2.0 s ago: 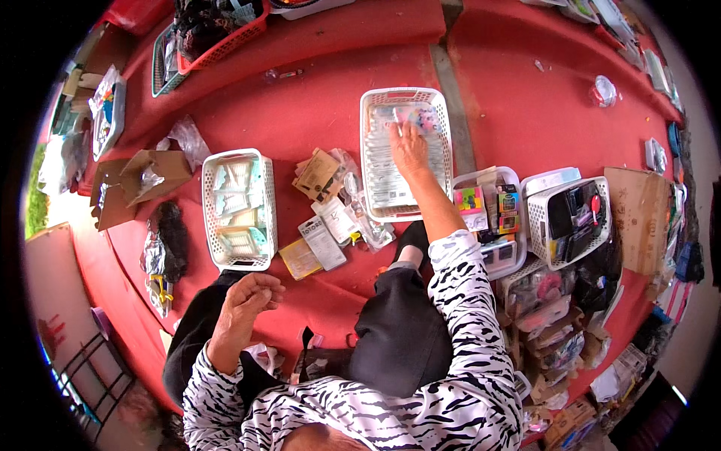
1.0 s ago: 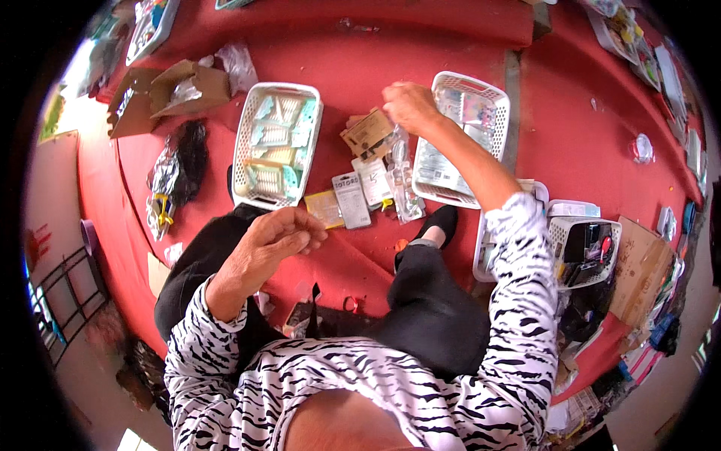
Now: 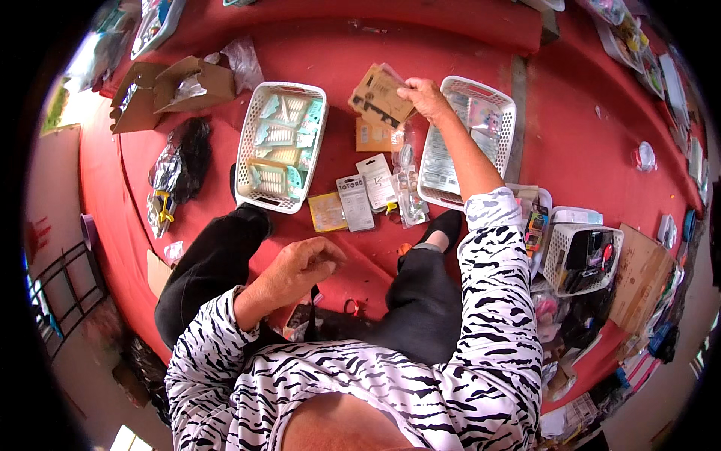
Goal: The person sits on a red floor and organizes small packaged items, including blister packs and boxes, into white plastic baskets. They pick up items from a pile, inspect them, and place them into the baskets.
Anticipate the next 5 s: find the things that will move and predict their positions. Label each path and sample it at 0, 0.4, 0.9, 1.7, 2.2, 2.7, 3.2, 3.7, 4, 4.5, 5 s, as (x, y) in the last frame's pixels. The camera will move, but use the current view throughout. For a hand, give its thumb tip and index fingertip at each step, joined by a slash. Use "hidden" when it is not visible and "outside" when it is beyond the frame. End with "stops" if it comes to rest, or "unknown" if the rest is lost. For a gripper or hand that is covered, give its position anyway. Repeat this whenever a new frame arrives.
brown-backed pack of beige false nails: (381, 98) (365, 111) (304, 199) (328, 216) (326, 220) (331, 211) (468, 155) (445, 161) (446, 163) (456, 145) (413, 155)
pink pack of false nails: hidden hidden (332, 171) (455, 118) (452, 110) (457, 113) stops
left hand: (330, 269)/(339, 261) (297, 212)/(307, 195) (293, 208)/(302, 191) (307, 213)/(319, 201) (307, 219)/(319, 205) (316, 210)/(325, 202) (323, 228)/(323, 234) (330, 242)/(334, 240) (331, 249)/(335, 245) stops
right hand: (399, 92)/(398, 93) (393, 105)/(382, 105) (345, 154)/(353, 153) (468, 121)/(472, 119) (448, 134)/(466, 107) (363, 200)/(349, 192) (475, 162)/(470, 154) (455, 166)/(467, 161) (455, 169)/(460, 166) (450, 165)/(466, 157) (424, 165)/(446, 157)

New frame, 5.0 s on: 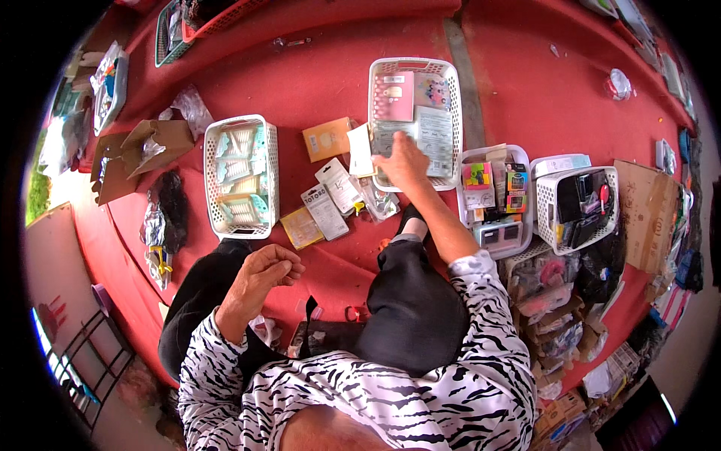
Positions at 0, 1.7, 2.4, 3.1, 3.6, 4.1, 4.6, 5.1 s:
brown-backed pack of beige false nails: (363, 150) (394, 148) stops
left hand: (289, 263)/(296, 261) (290, 269)/(298, 268) (288, 269)/(296, 267) (289, 276)/(297, 274) (292, 274)/(300, 273) (292, 279)/(301, 276) (296, 281)/(304, 278) (298, 279)/(305, 276)
right hand: (376, 156)/(398, 142) (414, 155)/(431, 152) (426, 141)/(430, 139) (414, 171)/(437, 142) (425, 172)/(447, 145) (431, 164)/(445, 142) (432, 154)/(445, 131) (415, 164)/(423, 141)

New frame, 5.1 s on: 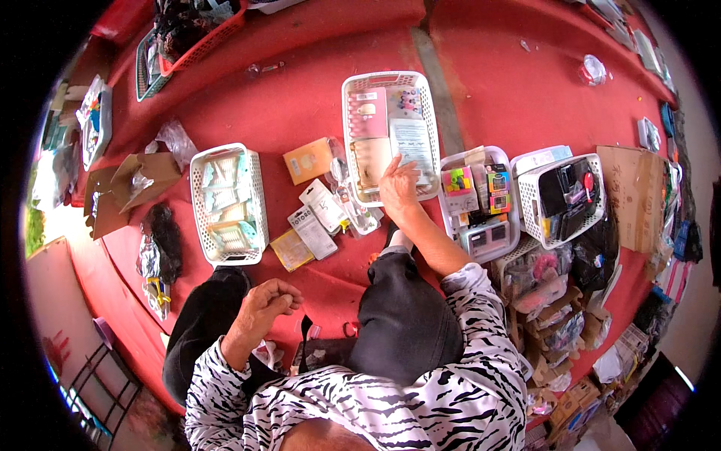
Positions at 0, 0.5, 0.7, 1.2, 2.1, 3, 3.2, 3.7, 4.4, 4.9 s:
pale blue printed packet: (410, 147) (408, 157) stops
orange pack of false nails: (309, 160) (309, 160) (309, 160) (309, 160) (337, 113) (406, 107) stops
white-backed blister pack with green item: (323, 205) (323, 205) (323, 205) (323, 205) (323, 205) (323, 205) (323, 205) (327, 216) (377, 134) (374, 160)
left hand: (289, 299)/(296, 296) (289, 301)/(297, 298) (288, 302)/(297, 299) (289, 303)/(297, 299) (289, 304)/(296, 301) (297, 301)/(302, 296) (300, 307)/(305, 302) (296, 312)/(300, 306) (298, 310)/(304, 304) (301, 308)/(306, 303)
right hand: (395, 176)/(400, 152) (396, 134)/(401, 117) (389, 154)/(395, 122) (315, 158)/(307, 142) (356, 107)/(353, 111) (398, 131)/(400, 109) (338, 151)/(341, 143) (311, 197)/(308, 190) (391, 143)/(394, 139) (374, 193)/(373, 189)

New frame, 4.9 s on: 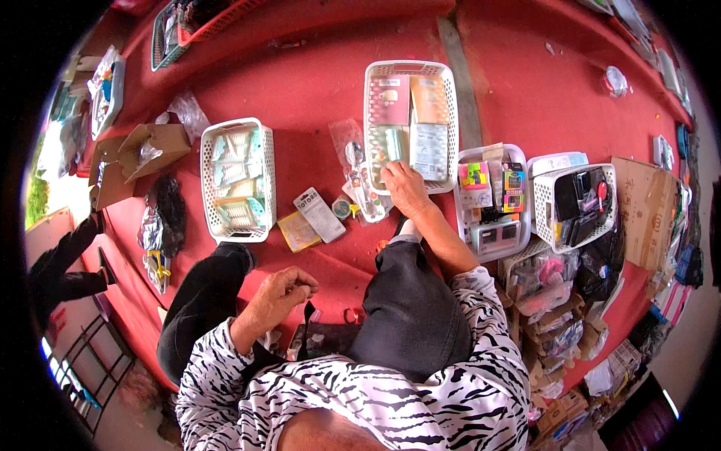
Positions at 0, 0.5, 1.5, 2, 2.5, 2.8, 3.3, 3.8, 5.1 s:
blue blister pack: (363, 195) (363, 195) (351, 187) (336, 193) (283, 240) (283, 253) (274, 280) (278, 213) (431, 101)
clear bag with metal utensil and white label: (358, 171) (358, 171) (339, 160) (306, 141) (180, 231) (194, 250) (193, 243) (224, 247) (261, 223)
left hand: (306, 290)/(311, 286) (305, 293)/(310, 288) (306, 294)/(311, 290) (297, 279)/(301, 262) (244, 224)/(266, 203) (250, 223)/(261, 210) (258, 228)/(267, 221) (230, 227)/(245, 220) (279, 239)/(285, 229)
right hand: (389, 180)/(388, 175) (381, 164)/(381, 159) (357, 200)/(363, 197) (356, 189)/(343, 188) (300, 221)/(283, 220) (287, 225)/(250, 212) (280, 257)/(261, 249) (317, 224)/(314, 199) (287, 222)/(286, 217)

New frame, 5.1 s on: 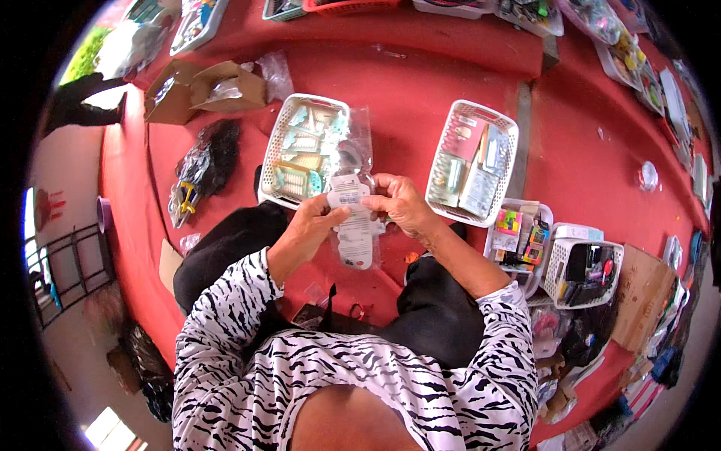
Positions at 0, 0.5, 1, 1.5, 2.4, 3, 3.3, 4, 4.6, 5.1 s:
clear bag with metal utensil and white label: (354, 192) (425, 156) (488, 170) (451, 158) stops
small round teal container: (395, 210) (395, 210) (395, 210) (395, 210) (423, 199) (442, 192) (483, 205) hidden hidden hidden
small yellow clip with ring: hidden hidden (436, 215) (436, 215) (436, 215) (436, 215) (436, 215) (436, 215) (490, 239) (522, 254)
left hand: (348, 213)/(353, 207) (348, 224)/(350, 226) (342, 229)/(345, 232) (341, 236)/(346, 240) (308, 202)/(313, 205) (318, 213)/(324, 216) (327, 217)/(332, 221) (332, 221)/(338, 225) (330, 227)/(334, 228) (330, 227)/(334, 229)
right hand: (363, 201)/(361, 197) (434, 172)/(431, 168) (495, 176)/(495, 174) (445, 164)/(459, 167) (386, 211)/(386, 205) (441, 195)/(438, 198) (482, 209)/(484, 203) (428, 224)/(429, 225) (388, 239)/(393, 231) (503, 248)/(496, 245)

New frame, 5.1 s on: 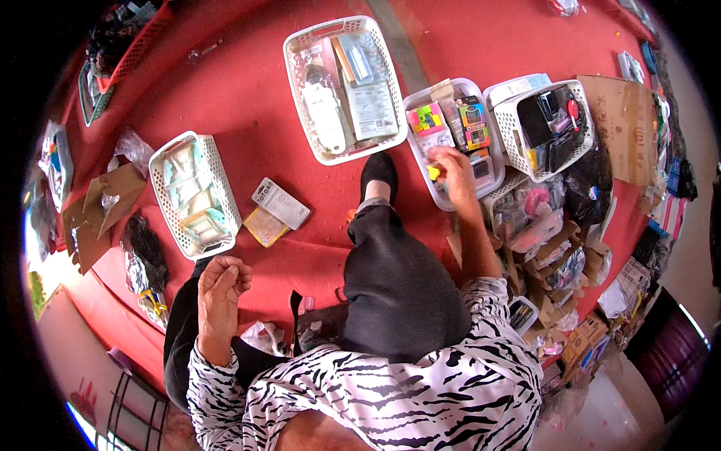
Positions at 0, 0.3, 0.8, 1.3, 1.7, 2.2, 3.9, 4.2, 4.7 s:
small yellow clip with ring: (434, 173) (444, 189) hidden hidden hidden hidden hidden hidden hidden
Totoro blister pack: (281, 203) (281, 203) (281, 203) (281, 203) (285, 199) (291, 174) (375, 120) (377, 117) (368, 116)
left hand: (232, 266)/(237, 264) (235, 266)/(240, 263) (238, 269)/(244, 267) (250, 281)/(260, 279) (268, 294)/(277, 289) (269, 289)/(274, 285) (271, 284)/(277, 279) stops
right hand: (437, 154)/(429, 154) (450, 170)/(448, 174) (445, 183)/(450, 186) (304, 188)/(305, 187) (291, 219)/(287, 219) (284, 190)/(285, 187) (384, 108)/(389, 120) (379, 125)/(399, 111) (366, 143)/(371, 120)

